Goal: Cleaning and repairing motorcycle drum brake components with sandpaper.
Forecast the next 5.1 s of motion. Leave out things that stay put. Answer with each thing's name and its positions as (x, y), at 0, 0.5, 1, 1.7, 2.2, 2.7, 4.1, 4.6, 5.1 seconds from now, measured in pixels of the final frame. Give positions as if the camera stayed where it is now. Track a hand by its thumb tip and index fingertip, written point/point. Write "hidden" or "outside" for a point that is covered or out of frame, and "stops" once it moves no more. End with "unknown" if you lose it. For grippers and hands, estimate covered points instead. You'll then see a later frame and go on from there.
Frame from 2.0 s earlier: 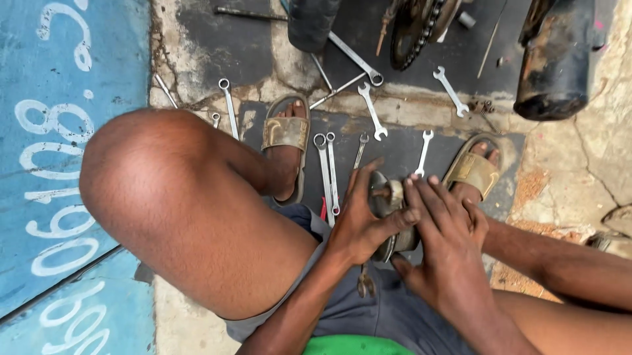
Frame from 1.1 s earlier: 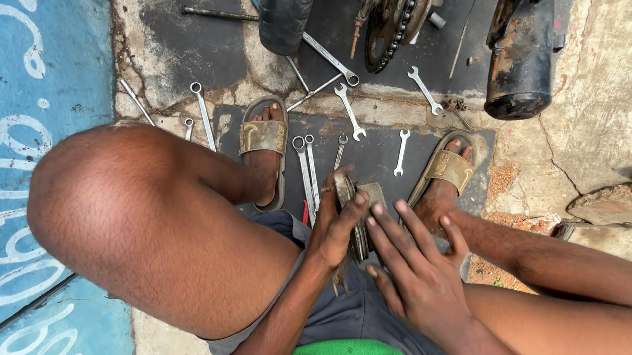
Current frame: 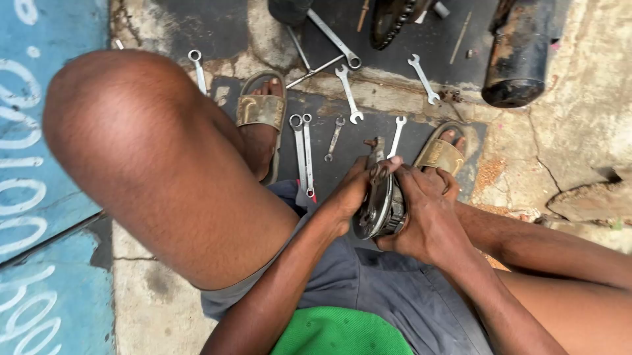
round metal drum brake plate with shoes and lever: (381, 204) (371, 201) (363, 211) (344, 224) (371, 195) (358, 191) (385, 203) (384, 183) (396, 182)
dark piece of sandpaper: hidden hidden hidden hidden hidden hidden hidden (424, 176) (420, 188)
left hand: (391, 158)/(393, 177) (373, 159)/(373, 172) (357, 162)/(365, 176) (358, 169)/(363, 184) (388, 121)/(388, 131) (384, 125)/(379, 138) (397, 142)/(392, 156) (395, 116)/(397, 132) (401, 112)/(409, 134)
right hand: (380, 245)/(391, 163) (368, 248)/(390, 172) (364, 249)/(376, 174) (353, 270)/(384, 195) (405, 254)/(470, 175) (408, 244)/(447, 184) (386, 250)/(429, 160) (387, 240)/(428, 172) (416, 222)/(423, 178)

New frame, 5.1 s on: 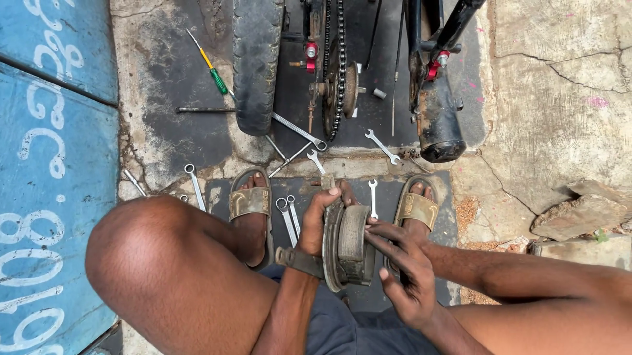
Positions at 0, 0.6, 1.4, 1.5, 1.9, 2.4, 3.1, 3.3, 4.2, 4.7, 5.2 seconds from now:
round metal drum brake plate with shoes and lever: (347, 244) (364, 245) (348, 239) (348, 243) (351, 246) (343, 238) (345, 243) (345, 245) (346, 241) (356, 243) (349, 241)
dark piece of sandpaper: (370, 245) (435, 223) (381, 218) (385, 227) (387, 229) (379, 230) (391, 255) (395, 241) (387, 235) (403, 220) (394, 231)
left hand: (337, 192)/(350, 205) (362, 221)/(356, 220) (342, 236)/(334, 235) (340, 234)/(332, 234) (343, 233)/(333, 233) (336, 231)/(327, 230) (336, 227)/(328, 227) (335, 225)/(326, 226) (330, 207)/(322, 219) (343, 212)/(336, 222) (340, 210)/(332, 220)
right hand: (375, 273)/(369, 237) (434, 225)/(433, 221) (384, 223)/(379, 225) (380, 230)/(375, 231) (378, 238)/(379, 235) (370, 240)/(371, 238) (379, 266)/(388, 260) (372, 252)/(379, 246) (369, 239)/(376, 228) (386, 237)/(388, 232) (382, 248)/(386, 236)

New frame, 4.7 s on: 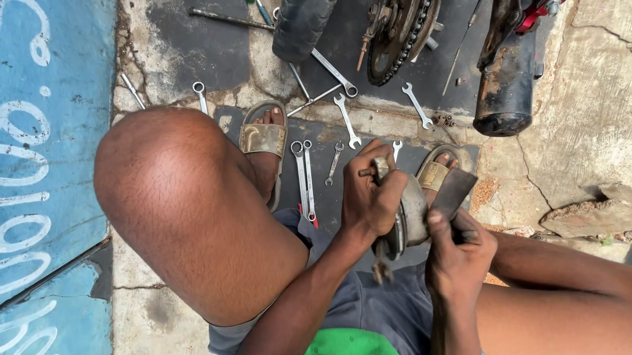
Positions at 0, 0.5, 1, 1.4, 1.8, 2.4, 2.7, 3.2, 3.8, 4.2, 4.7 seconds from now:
dark piece of sandpaper: (452, 195) (441, 207) (454, 220) (446, 202) (423, 199) (420, 201) (425, 221) (437, 211) (432, 217) (431, 217) (435, 207)
left hand: (398, 174)/(383, 184) (393, 171)/(378, 181) (398, 170)/(382, 181) (395, 176)/(381, 187) (401, 179)/(383, 188) (406, 185)/(387, 189) (402, 184)/(383, 189) (401, 180)/(386, 188) (400, 185)/(382, 191) (404, 180)/(384, 189) (404, 192)/(386, 195)
right hand: (430, 211)/(428, 206) (425, 222)/(427, 210) (422, 230)/(428, 221) (421, 214)/(422, 213) (411, 219)/(409, 215) (402, 222)/(399, 211) (402, 230)/(402, 214) (411, 223)/(411, 214) (403, 224)/(407, 222) (401, 221)/(407, 222) (411, 210)/(408, 220)

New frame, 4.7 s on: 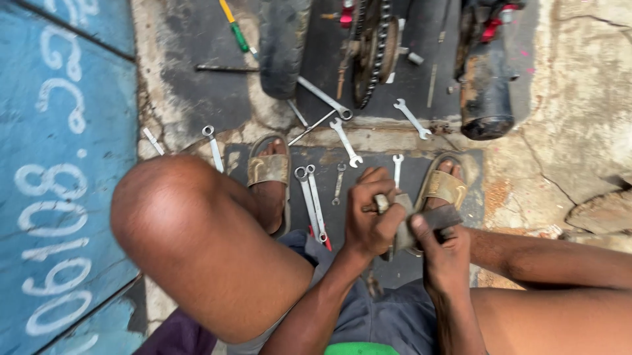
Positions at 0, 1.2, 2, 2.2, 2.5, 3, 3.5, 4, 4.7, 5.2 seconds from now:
dark piece of sandpaper: (438, 219) (433, 221) (432, 222) (441, 216) (438, 221) (431, 243) (425, 224) (427, 215) (429, 222) (447, 228)
left hand: (396, 209)/(381, 214) (388, 209)/(369, 211) (391, 209)/(372, 210) (393, 213)/(372, 211) (396, 212)/(374, 210) (386, 204)/(368, 203) (389, 210)/(367, 213) (391, 212)/(372, 213) (396, 225)/(385, 220) (402, 232)/(392, 225)
right hand: (415, 224)/(414, 234) (406, 224)/(413, 219) (404, 225)/(411, 224) (407, 219)/(417, 218) (404, 217)/(414, 217) (400, 224)/(418, 230) (399, 219)/(412, 230) (397, 209)/(409, 214) (403, 216)/(412, 215) (416, 212)/(431, 223)

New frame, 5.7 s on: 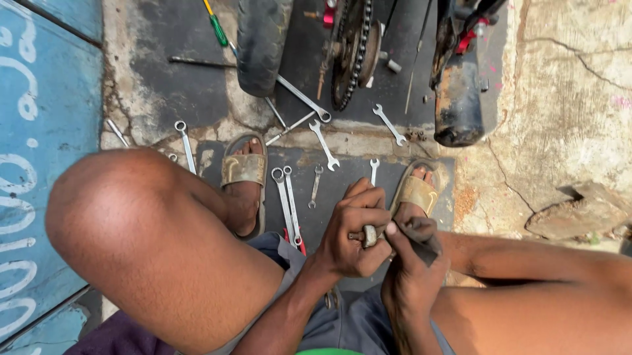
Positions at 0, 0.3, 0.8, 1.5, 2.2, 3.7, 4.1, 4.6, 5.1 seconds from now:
round metal drum brake plate with shoes and lever: (374, 240) (368, 230) (365, 235) (358, 231) (365, 229) (358, 227) (365, 224) (352, 225) (361, 224)
dark piece of sandpaper: (419, 246) (418, 232) (409, 246) (407, 240) (410, 234) (398, 241) (407, 232) (387, 243) (398, 228)
left hand: (381, 243)/(376, 231) (375, 233)/(362, 228) (372, 224)/(352, 221) (362, 202)/(341, 207) (364, 195)/(349, 202) (360, 192)/(356, 195) (364, 190)/(361, 193) (355, 183)/(351, 171) (353, 182)/(350, 168)
right hand: (394, 231)/(408, 236) (391, 219)/(405, 228) (384, 224)/(394, 219) (375, 221)/(395, 223) (374, 225)/(389, 224) (373, 221)/(385, 216) (376, 222)/(389, 207) (365, 229)/(382, 221) (369, 219)/(382, 217)

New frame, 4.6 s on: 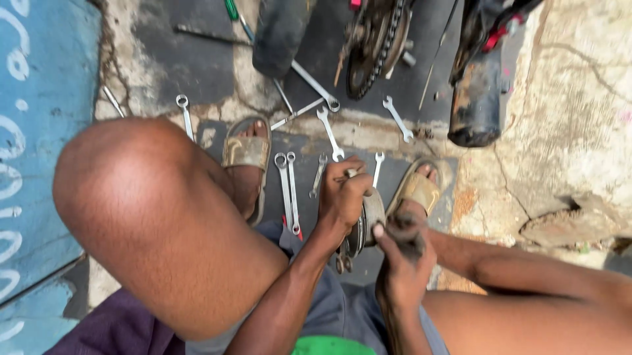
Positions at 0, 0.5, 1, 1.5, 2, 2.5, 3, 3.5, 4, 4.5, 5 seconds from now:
round metal drum brake plate with shoes and lever: (365, 219) (375, 219) (375, 217) (371, 209) (374, 210) (371, 205) (377, 206) (371, 206) (377, 213) stops
dark piece of sandpaper: (405, 240) (417, 225) (415, 239) (411, 239) (409, 225) (410, 222) (421, 218) (411, 226) (424, 224) (423, 226) (419, 234)
left hand: (374, 177)/(368, 164) (372, 175)/(368, 161) (365, 173)/(361, 180) (359, 162)/(358, 168) (363, 167)/(358, 173) (359, 165)/(355, 174) (361, 165)/(359, 175) (358, 164)/(354, 174) (377, 174)/(369, 182) (387, 180)/(382, 185) (383, 177)/(381, 181)
right hand: (383, 223)/(401, 217) (387, 214)/(401, 213) (388, 213)/(401, 210) (390, 222)/(402, 221) (386, 206)/(397, 205) (386, 211)/(398, 213) (390, 205)/(401, 211) (385, 209)/(397, 212) (394, 211)/(404, 212) (390, 210)/(402, 214) (385, 222)/(399, 226)

